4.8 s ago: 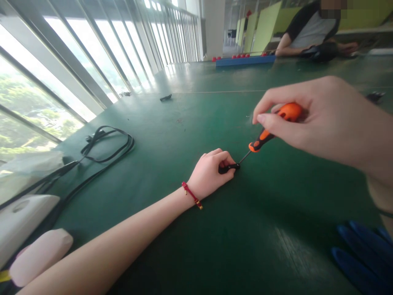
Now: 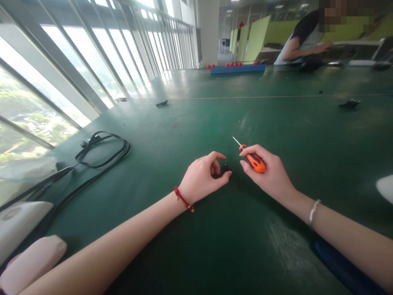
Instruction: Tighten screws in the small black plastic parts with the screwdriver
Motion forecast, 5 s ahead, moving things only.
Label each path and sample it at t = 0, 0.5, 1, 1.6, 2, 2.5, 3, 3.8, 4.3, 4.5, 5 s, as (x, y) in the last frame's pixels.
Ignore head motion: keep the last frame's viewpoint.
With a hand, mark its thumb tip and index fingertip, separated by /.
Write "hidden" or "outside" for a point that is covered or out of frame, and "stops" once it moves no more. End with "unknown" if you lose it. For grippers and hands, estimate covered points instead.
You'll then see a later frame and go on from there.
orange and black screwdriver: (250, 157) (274, 174) (270, 176) (269, 178) (268, 177) (269, 177) (267, 177) (266, 181) (263, 175) (269, 177) (242, 165)
small black plastic part: (222, 170) (216, 162) (216, 163) (217, 164) (217, 164) (217, 165) (217, 165) (217, 165) (217, 164) (216, 163) (220, 163)
left hand: (231, 175)/(226, 163) (215, 165)/(216, 164) (218, 164)/(217, 161) (219, 166)/(220, 167) (218, 166)/(219, 168) (218, 166)/(218, 168) (218, 166)/(218, 168) (218, 166)/(218, 168) (219, 165)/(218, 167) (219, 163)/(219, 164) (226, 167)/(226, 166)
right hand: (243, 164)/(241, 159) (262, 169)/(266, 170) (259, 172)/(263, 174) (259, 173)/(263, 176) (260, 173)/(262, 176) (258, 175)/(261, 177) (256, 174)/(262, 169) (251, 181)/(261, 163) (253, 180)/(256, 166) (254, 175)/(250, 174) (235, 173)/(234, 166)

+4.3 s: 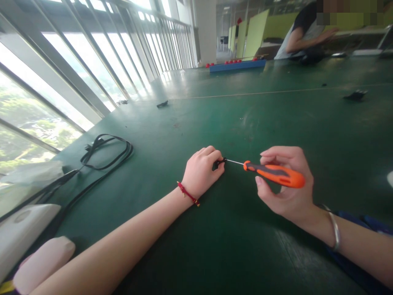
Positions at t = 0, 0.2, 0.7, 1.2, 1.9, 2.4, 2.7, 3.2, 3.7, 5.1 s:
orange and black screwdriver: (266, 171) (273, 173) (245, 162) (241, 163) (255, 159) (272, 170) (267, 170) (267, 176) (266, 173) (251, 163)
small black plastic part: (219, 162) (218, 162) (222, 161) (225, 167) (222, 171) (217, 161) (217, 161) stops
left hand: (221, 163)/(220, 165) (221, 161)/(221, 163) (228, 165)/(229, 164) (229, 169)/(230, 169) (220, 172)/(228, 168) (219, 162)/(222, 162) stops
right hand: (256, 177)/(259, 163) (257, 172)/(253, 171) (237, 171)/(236, 164) (238, 172)/(234, 168) (248, 164)/(250, 158) (257, 168)/(262, 168) (255, 170)/(260, 170) (254, 172)/(257, 172) (253, 174)/(261, 163) (241, 170)/(238, 164)

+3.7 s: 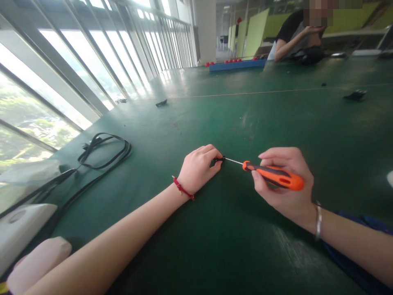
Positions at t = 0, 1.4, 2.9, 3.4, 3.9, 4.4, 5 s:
orange and black screwdriver: (265, 173) (250, 162) (251, 159) (248, 160) stops
small black plastic part: (217, 161) (219, 160) (207, 162) (110, 177) stops
left hand: (219, 161)/(221, 162) (221, 160)/(221, 159) (207, 166)/(207, 167) (110, 183)/(107, 184) (110, 174)/(103, 180) (106, 181)/(102, 179) (109, 182)/(106, 180)
right hand: (253, 174)/(260, 163) (241, 170)/(237, 164) (244, 165)/(240, 164) (243, 168)/(238, 165) stops

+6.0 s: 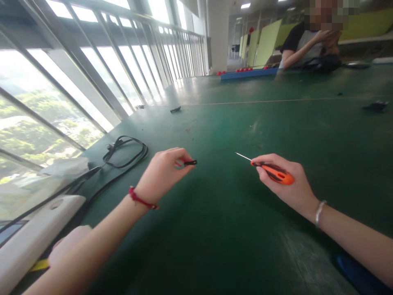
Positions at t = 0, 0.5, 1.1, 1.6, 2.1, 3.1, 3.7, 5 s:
orange and black screwdriver: (267, 169) (280, 178) (278, 180) (278, 175) (276, 178) (276, 172) (276, 172) (278, 181)
small black plastic part: (190, 163) (224, 167) stops
left hand: (192, 166)/(190, 166) (227, 168)/(228, 167) (226, 169)/(230, 169) stops
right hand: (258, 170)/(254, 165) (267, 174)/(270, 176) (266, 175)/(271, 176) (265, 179)/(277, 167) (264, 176)/(273, 167) (264, 177)/(277, 164) (268, 179)/(278, 167) (266, 175)/(272, 167)

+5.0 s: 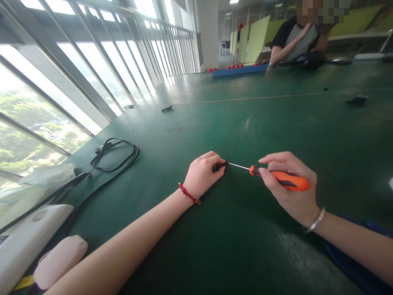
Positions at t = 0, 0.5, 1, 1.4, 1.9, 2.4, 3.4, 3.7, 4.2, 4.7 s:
orange and black screwdriver: (270, 176) (272, 173) (268, 169) (272, 173) (268, 174) (255, 141) (245, 132) stops
left hand: (223, 167)/(225, 166) (222, 168)/(226, 167) (222, 167)/(227, 166) (223, 168)/(228, 166) (224, 168)/(228, 166) (224, 168)/(229, 165) (225, 176)/(224, 164) (230, 184)/(226, 164) (230, 184)/(228, 164) (220, 168)/(222, 167)
right hand: (259, 171)/(264, 164) (259, 168)/(269, 160) (257, 174)/(267, 161) (257, 174)/(266, 161) (256, 177)/(262, 163) (242, 142)/(253, 146) (241, 126)/(238, 124) (239, 125)/(237, 123) (240, 125)/(243, 124) (238, 123)/(246, 128)

